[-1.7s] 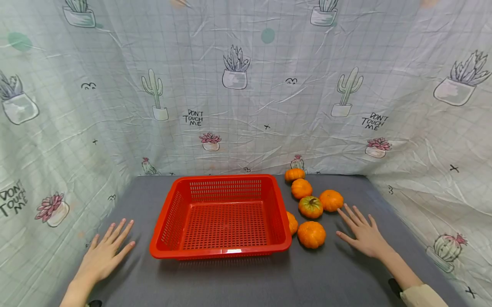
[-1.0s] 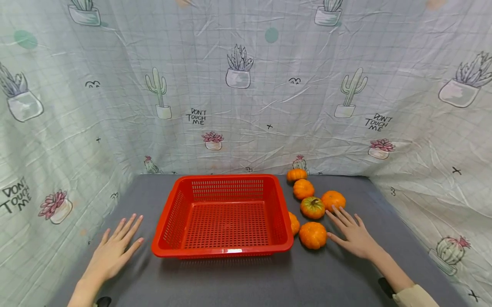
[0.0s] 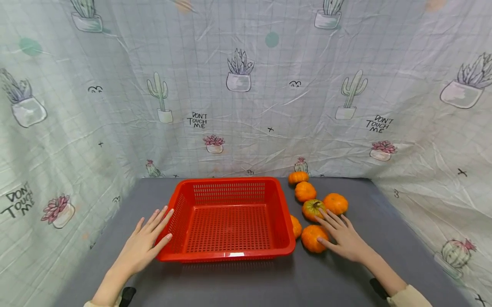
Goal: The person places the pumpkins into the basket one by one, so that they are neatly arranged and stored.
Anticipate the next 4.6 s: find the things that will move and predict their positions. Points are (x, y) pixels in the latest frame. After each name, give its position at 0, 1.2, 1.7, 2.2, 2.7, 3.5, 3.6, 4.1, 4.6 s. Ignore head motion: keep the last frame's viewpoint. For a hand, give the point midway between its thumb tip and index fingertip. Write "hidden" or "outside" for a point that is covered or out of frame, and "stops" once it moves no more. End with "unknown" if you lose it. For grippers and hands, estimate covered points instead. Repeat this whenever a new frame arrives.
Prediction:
small orange and green pumpkin: (314, 239) (314, 239) (315, 241) (316, 241) (318, 239) (326, 241) stops
right hand: (315, 229) (306, 239) (307, 243) (308, 244) (309, 241) (320, 240) stops

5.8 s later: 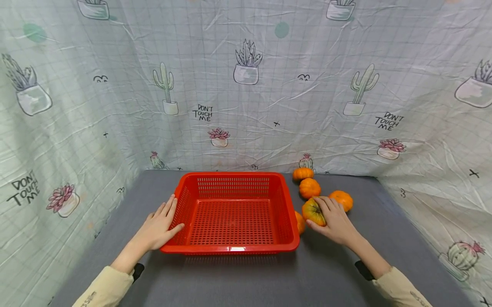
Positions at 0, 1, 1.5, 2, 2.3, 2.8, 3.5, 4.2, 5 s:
small orange and green pumpkin: (314, 212) (296, 195) (282, 192) (273, 191) (269, 190) (266, 193) (263, 195) (262, 201) (263, 202)
right hand: (309, 211) (291, 191) (277, 189) (266, 189) (261, 190) (259, 194) (257, 197) (256, 202) (269, 196)

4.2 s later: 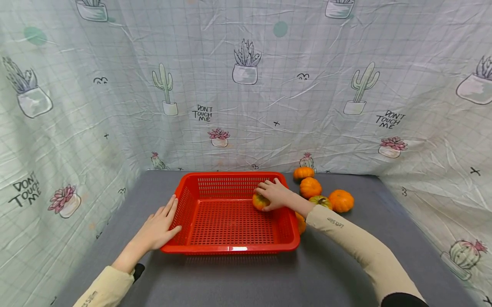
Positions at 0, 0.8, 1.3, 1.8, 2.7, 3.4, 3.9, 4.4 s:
small orange and green pumpkin: (301, 223) (301, 223) (301, 223) (301, 223) (300, 223) (309, 225) (311, 225) (315, 225)
right hand: (256, 202) (269, 195) (284, 203) (296, 210) (294, 224) (305, 226) stops

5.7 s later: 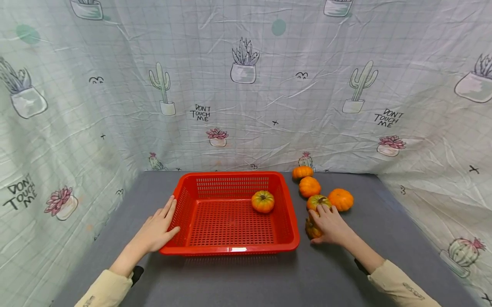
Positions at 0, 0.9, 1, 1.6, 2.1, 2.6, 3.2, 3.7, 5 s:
small orange and green pumpkin: (314, 226) (314, 221) (313, 219) (310, 211) (301, 209) (290, 212) (275, 213) (269, 216) (267, 221)
right hand: (310, 229) (307, 220) (306, 218) (304, 211) (295, 209) (283, 210) (269, 211) (263, 217) (262, 223)

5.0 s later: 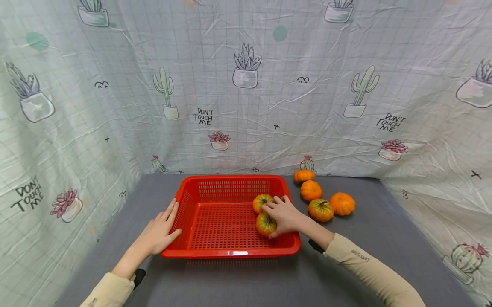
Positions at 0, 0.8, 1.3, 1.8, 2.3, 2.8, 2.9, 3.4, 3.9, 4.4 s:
right hand: (263, 226) (265, 223) (278, 222) (292, 220) (304, 216) (317, 209) stops

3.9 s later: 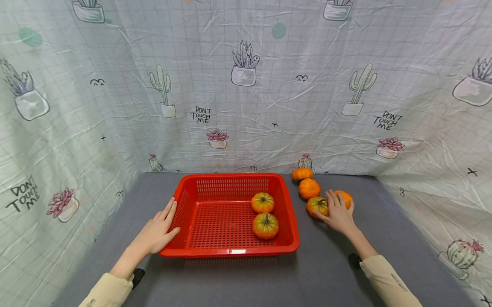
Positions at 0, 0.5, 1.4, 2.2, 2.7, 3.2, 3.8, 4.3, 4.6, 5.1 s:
small orange and green pumpkin: (318, 208) (318, 208) (316, 209) (316, 210) (317, 209) (313, 207) (308, 203) (303, 198) (297, 192) (274, 184)
right hand: (320, 203) (318, 205) (314, 206) (314, 207) (313, 207) (310, 206) (304, 203) (299, 198) (293, 191) (269, 183)

